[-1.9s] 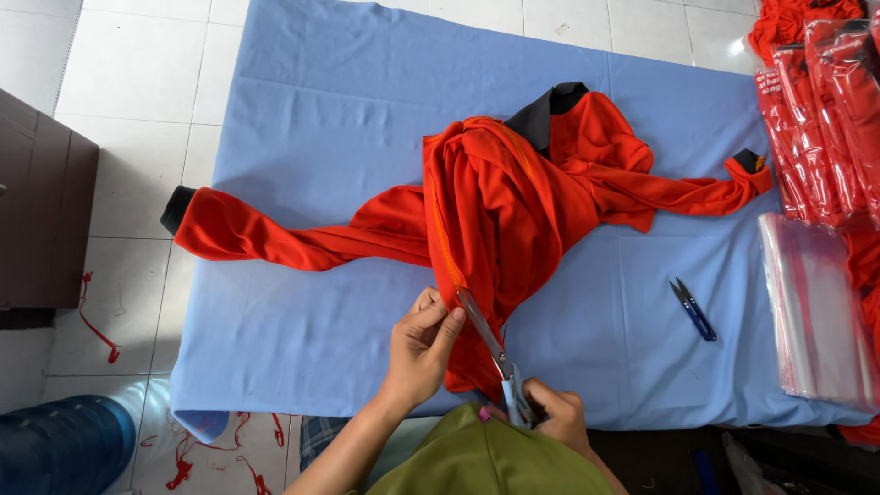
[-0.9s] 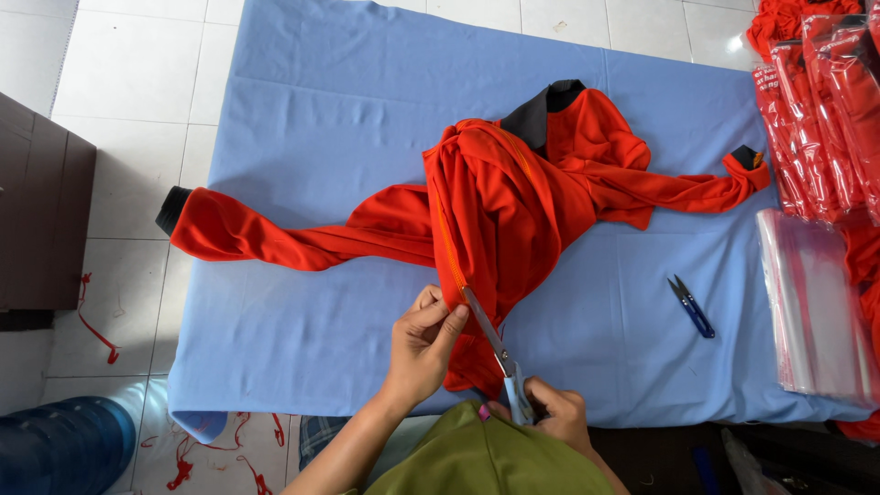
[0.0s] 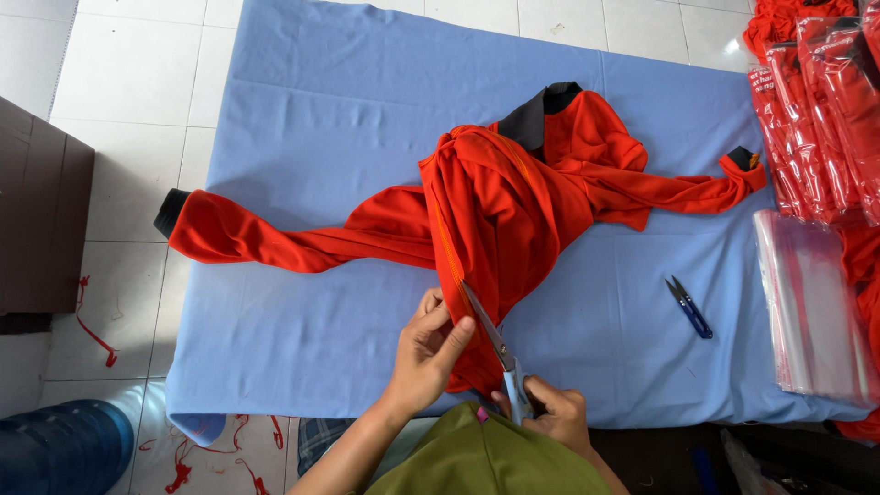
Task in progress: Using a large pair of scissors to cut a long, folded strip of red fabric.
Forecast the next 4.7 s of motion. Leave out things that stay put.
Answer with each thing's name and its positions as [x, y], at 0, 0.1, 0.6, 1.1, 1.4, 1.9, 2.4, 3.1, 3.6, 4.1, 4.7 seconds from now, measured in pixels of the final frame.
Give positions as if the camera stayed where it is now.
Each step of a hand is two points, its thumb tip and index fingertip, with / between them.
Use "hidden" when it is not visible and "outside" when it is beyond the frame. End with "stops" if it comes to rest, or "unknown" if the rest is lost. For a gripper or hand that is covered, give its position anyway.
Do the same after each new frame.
left hand: [469, 325]/[473, 340] [463, 317]/[472, 332] [474, 328]/[484, 329] [465, 315]/[472, 334] [468, 322]/[477, 325] [469, 326]/[478, 321] [462, 319]/[465, 328] [457, 314]/[469, 319] [463, 321]/[472, 324] [456, 313]/[465, 324] [465, 321]/[476, 322]
right hand: [495, 405]/[524, 421] [490, 412]/[525, 426] [484, 419]/[516, 414] [493, 411]/[524, 420] [482, 419]/[522, 418] [492, 404]/[512, 408] [479, 420]/[521, 413] [492, 400]/[531, 412] [478, 416]/[529, 409] [492, 398]/[527, 409] [477, 415]/[527, 411]

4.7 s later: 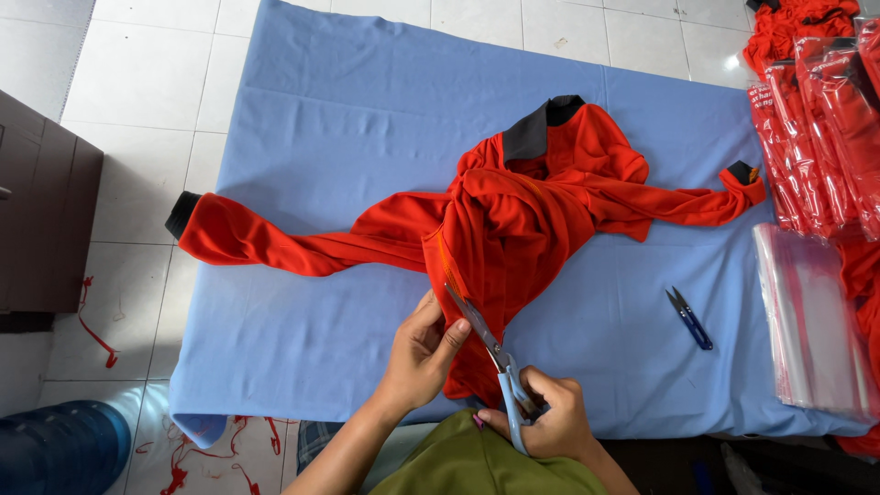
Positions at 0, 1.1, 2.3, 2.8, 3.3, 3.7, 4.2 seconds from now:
left hand: [468, 326]/[478, 327] [472, 327]/[480, 335] [472, 327]/[479, 337] [460, 308]/[464, 330] [472, 325]/[480, 337] stops

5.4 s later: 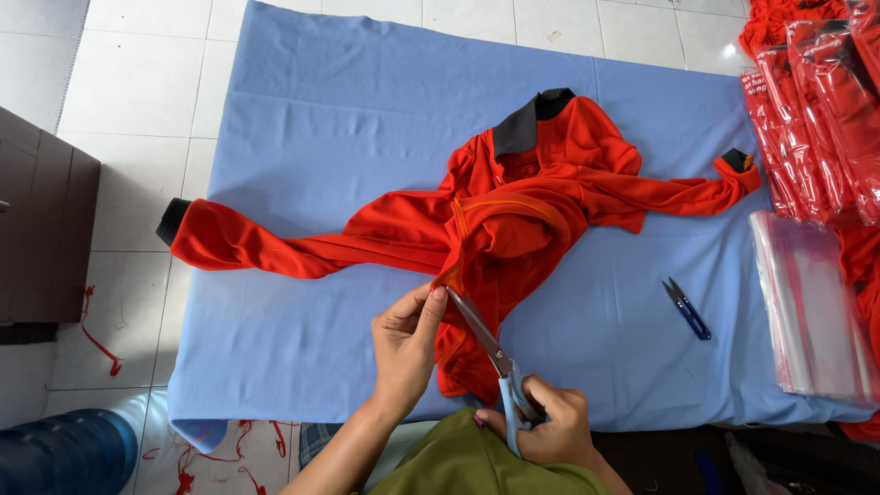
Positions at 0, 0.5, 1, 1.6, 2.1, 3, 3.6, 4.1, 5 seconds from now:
large scissors with light blue handles: [500, 362] [500, 367] [503, 370] [501, 369] [495, 383] [509, 384] [510, 385] [515, 382] [673, 284]
left hand: [442, 301]/[458, 294] [448, 306]/[461, 321] [452, 309]/[468, 314] [452, 311]/[466, 313] [435, 300]/[447, 293] [431, 312]/[442, 340] [449, 330]/[424, 357] [448, 333]/[427, 358] [336, 312]/[346, 304]
right hand: [478, 422]/[531, 423] [479, 424]/[526, 426] [482, 424]/[525, 430] [481, 423]/[512, 429] [483, 450]/[515, 441] [552, 457]/[547, 446] [552, 456]/[551, 446] [528, 454]/[561, 441] [656, 345]/[682, 338]

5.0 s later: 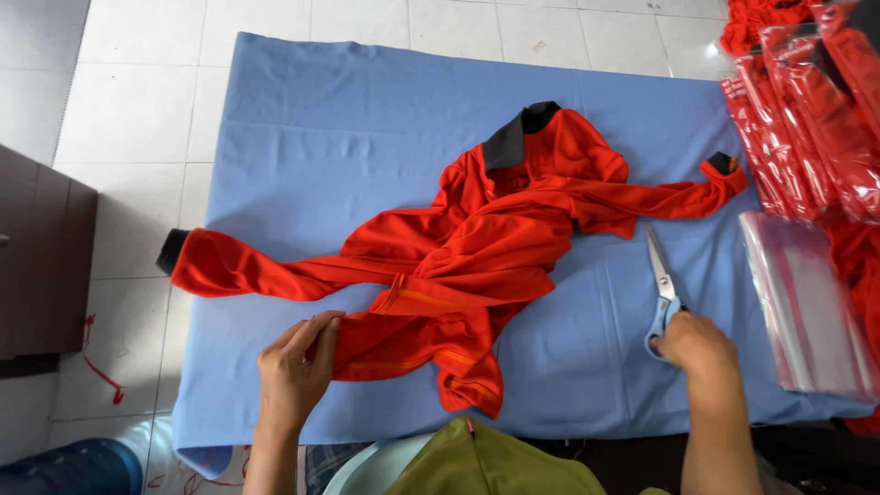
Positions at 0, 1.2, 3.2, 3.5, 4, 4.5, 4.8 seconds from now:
large scissors with light blue handles: [665, 287] [661, 245] stops
red polo shirt with black collar: [474, 254] [503, 261] [442, 214] [444, 222] [425, 262] [424, 258] [420, 250]
left hand: [333, 332]/[343, 324] [340, 243]/[305, 194] [158, 102]/[103, 14] [444, 304]/[436, 248] [439, 417]/[443, 374] [456, 248]/[421, 189] [453, 265]/[416, 189]
right hand: [654, 348]/[679, 340] [617, 360]/[604, 360] [729, 147]/[769, 96] [544, 242]/[561, 202] [569, 355]/[575, 359] [454, 177]/[465, 129] [414, 214]/[441, 222]

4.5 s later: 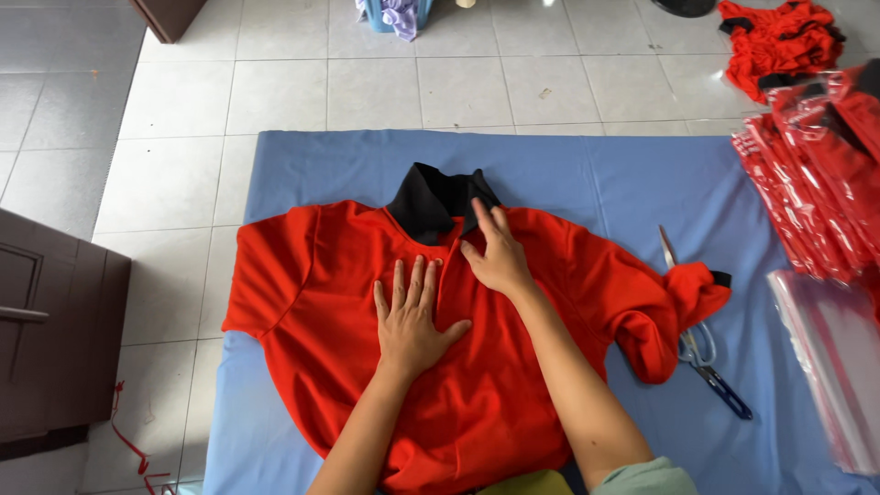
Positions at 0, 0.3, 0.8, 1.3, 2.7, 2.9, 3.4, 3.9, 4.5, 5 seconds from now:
left hand: [471, 329]/[434, 269] [469, 347]/[429, 269] [421, 315]/[426, 301] [437, 322]/[439, 316] [436, 315]/[440, 313] [438, 314]/[440, 313] [442, 311]/[438, 309] [429, 306]/[434, 309] [450, 314]/[450, 300] [448, 330]/[455, 306]
right hand: [466, 253]/[475, 206] [427, 294]/[456, 299] [450, 322]/[459, 321] [451, 311]/[457, 308] [449, 317]/[452, 326] [451, 320]/[448, 320] [447, 324]/[448, 322] [439, 320]/[442, 319] [460, 312]/[453, 316] [456, 317]/[455, 314]

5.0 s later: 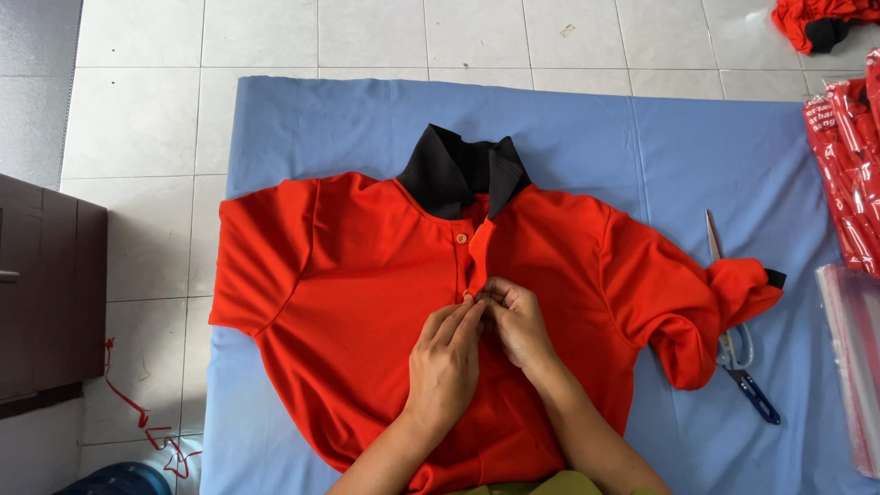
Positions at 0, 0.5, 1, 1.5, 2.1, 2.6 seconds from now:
red polo shirt with black collar: [451, 320] [450, 319] [450, 320] [451, 318] [457, 317] [458, 287]
left hand: [470, 333]/[480, 308] [479, 349]/[487, 317] [476, 344]/[486, 316] [469, 315]/[458, 299] [449, 307]/[444, 303] [437, 299]/[443, 284]
right hand: [475, 311]/[475, 308] [480, 311]/[473, 303] [477, 306]/[474, 305] [470, 306]/[467, 306] [476, 308]/[473, 308] [472, 289]/[479, 286]

